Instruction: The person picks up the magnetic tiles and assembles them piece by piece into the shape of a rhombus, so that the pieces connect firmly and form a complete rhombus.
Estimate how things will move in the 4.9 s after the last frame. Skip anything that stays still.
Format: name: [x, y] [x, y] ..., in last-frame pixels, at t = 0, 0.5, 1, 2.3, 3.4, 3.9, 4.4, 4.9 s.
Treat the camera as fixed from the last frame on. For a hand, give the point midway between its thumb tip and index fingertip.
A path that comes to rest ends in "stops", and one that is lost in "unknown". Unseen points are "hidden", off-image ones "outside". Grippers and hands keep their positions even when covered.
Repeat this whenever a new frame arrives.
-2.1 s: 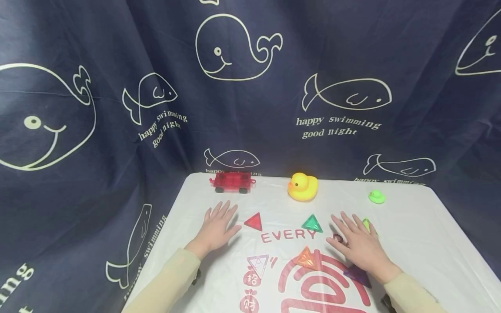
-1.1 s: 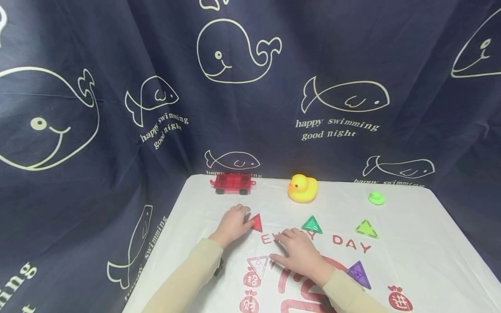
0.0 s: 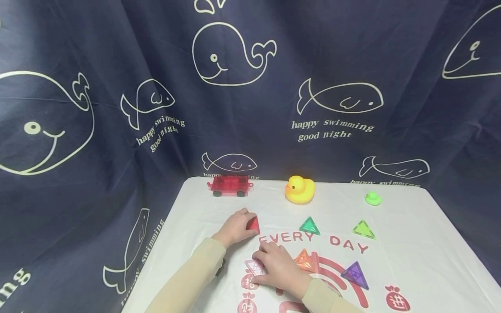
pink triangle magnetic tile: [254, 267] [255, 263] [259, 256] [256, 240] stops
left hand: [262, 225] [261, 225] [254, 225] [252, 229] [253, 236] [252, 239] stops
right hand: [257, 272] [259, 268] [265, 257] [263, 242] [261, 242] [261, 241] [274, 242] [302, 256]

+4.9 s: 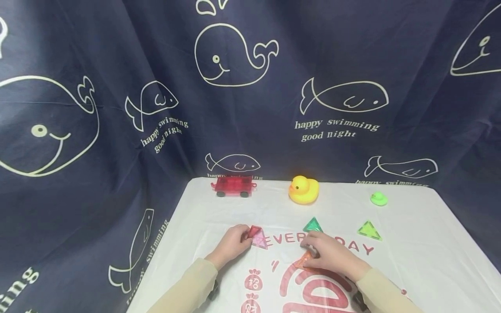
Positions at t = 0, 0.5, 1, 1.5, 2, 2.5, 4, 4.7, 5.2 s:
orange triangle magnetic tile: [305, 259] [307, 261] [307, 260] [303, 257] [295, 249] [289, 245] [272, 230] [268, 229] [267, 228]
left hand: [255, 241] [254, 241] [255, 241] [255, 241] [255, 240] [256, 240] [262, 238] stops
right hand: [306, 257] [313, 263] [312, 263] [308, 258] [300, 253] [293, 248] [276, 233] [271, 231] [271, 232]

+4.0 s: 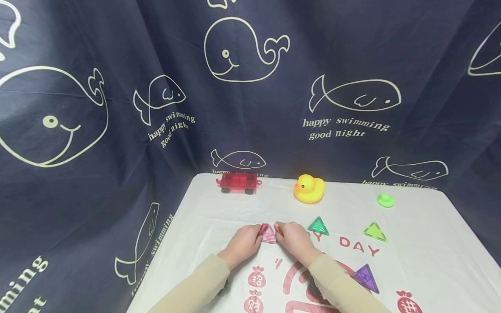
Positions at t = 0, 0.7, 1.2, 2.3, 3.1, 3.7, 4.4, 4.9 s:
orange triangle magnetic tile: [277, 228] [273, 227] [272, 227] [262, 224] stops
left hand: [267, 236] [269, 234] [269, 234] [258, 239] [284, 241] [308, 234] [323, 229] [324, 225]
right hand: [281, 231] [276, 229] [275, 230] [268, 230] [307, 232] [350, 257] [368, 275] [369, 276]

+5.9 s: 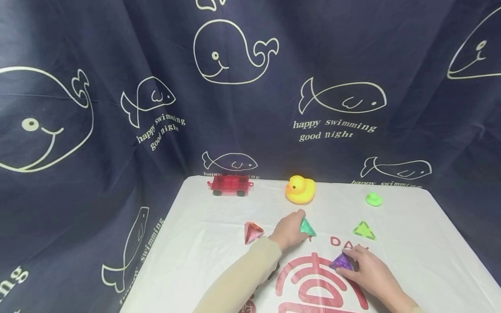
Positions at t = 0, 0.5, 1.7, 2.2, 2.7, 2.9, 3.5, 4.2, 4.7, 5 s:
dark green triangle magnetic tile: [307, 228] [298, 229] [286, 230] stops
purple triangle magnetic tile: [342, 263] [326, 251] [299, 236] stops
left hand: [311, 227] [301, 227] [291, 235] stops
right hand: [345, 263] [329, 250] [303, 235] [297, 233] [297, 234] [297, 234] [299, 233] [353, 224] [368, 228] [368, 228]

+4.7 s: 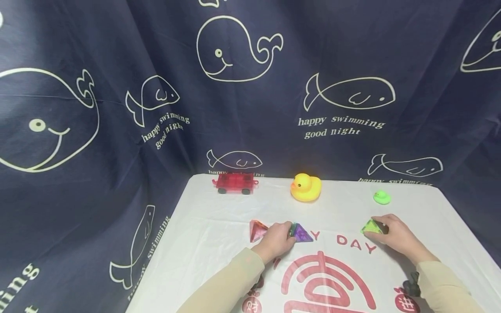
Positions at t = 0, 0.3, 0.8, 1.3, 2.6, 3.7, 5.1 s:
lime green triangle magnetic tile: [372, 227] [371, 227] [371, 226] [354, 224] [315, 226] [304, 226] [304, 228]
right hand: [376, 227] [375, 227] [376, 225] [362, 225] [319, 230] [308, 229] [306, 230]

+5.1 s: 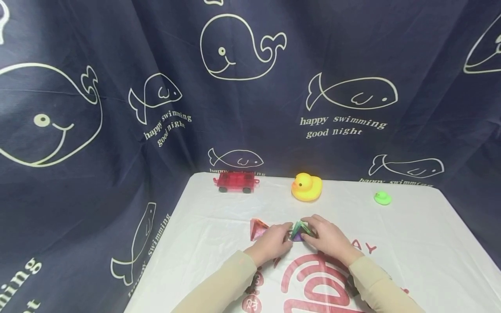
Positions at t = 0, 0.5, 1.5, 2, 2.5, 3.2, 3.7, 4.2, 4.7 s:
red triangle magnetic tile: [253, 228] [253, 228] [254, 228] [256, 229] [265, 231] [274, 232] [277, 232] [280, 235] [281, 235]
pink triangle magnetic tile: [259, 230] [260, 231] [261, 231] [262, 232] [272, 233] [280, 234] [283, 233] hidden hidden
orange triangle magnetic tile: [261, 223] [261, 223] [262, 223] [263, 224] [269, 224] [275, 225] [278, 224] stops
purple triangle magnetic tile: [298, 237] [302, 235] [303, 236] [305, 237] [304, 237] [294, 235] [288, 234] [286, 233] hidden
lime green triangle magnetic tile: [305, 227] [307, 227] [310, 229] [313, 232] [313, 233] [302, 232] [296, 234] [292, 237] [292, 238]
left hand: [296, 232] [268, 212] [259, 221] [261, 226] [272, 230] [281, 230] [284, 230] [286, 228] [287, 227]
right hand: [307, 229] [309, 221] [312, 227] [317, 231] [315, 232] [304, 232] [299, 232] [297, 231] [294, 231]

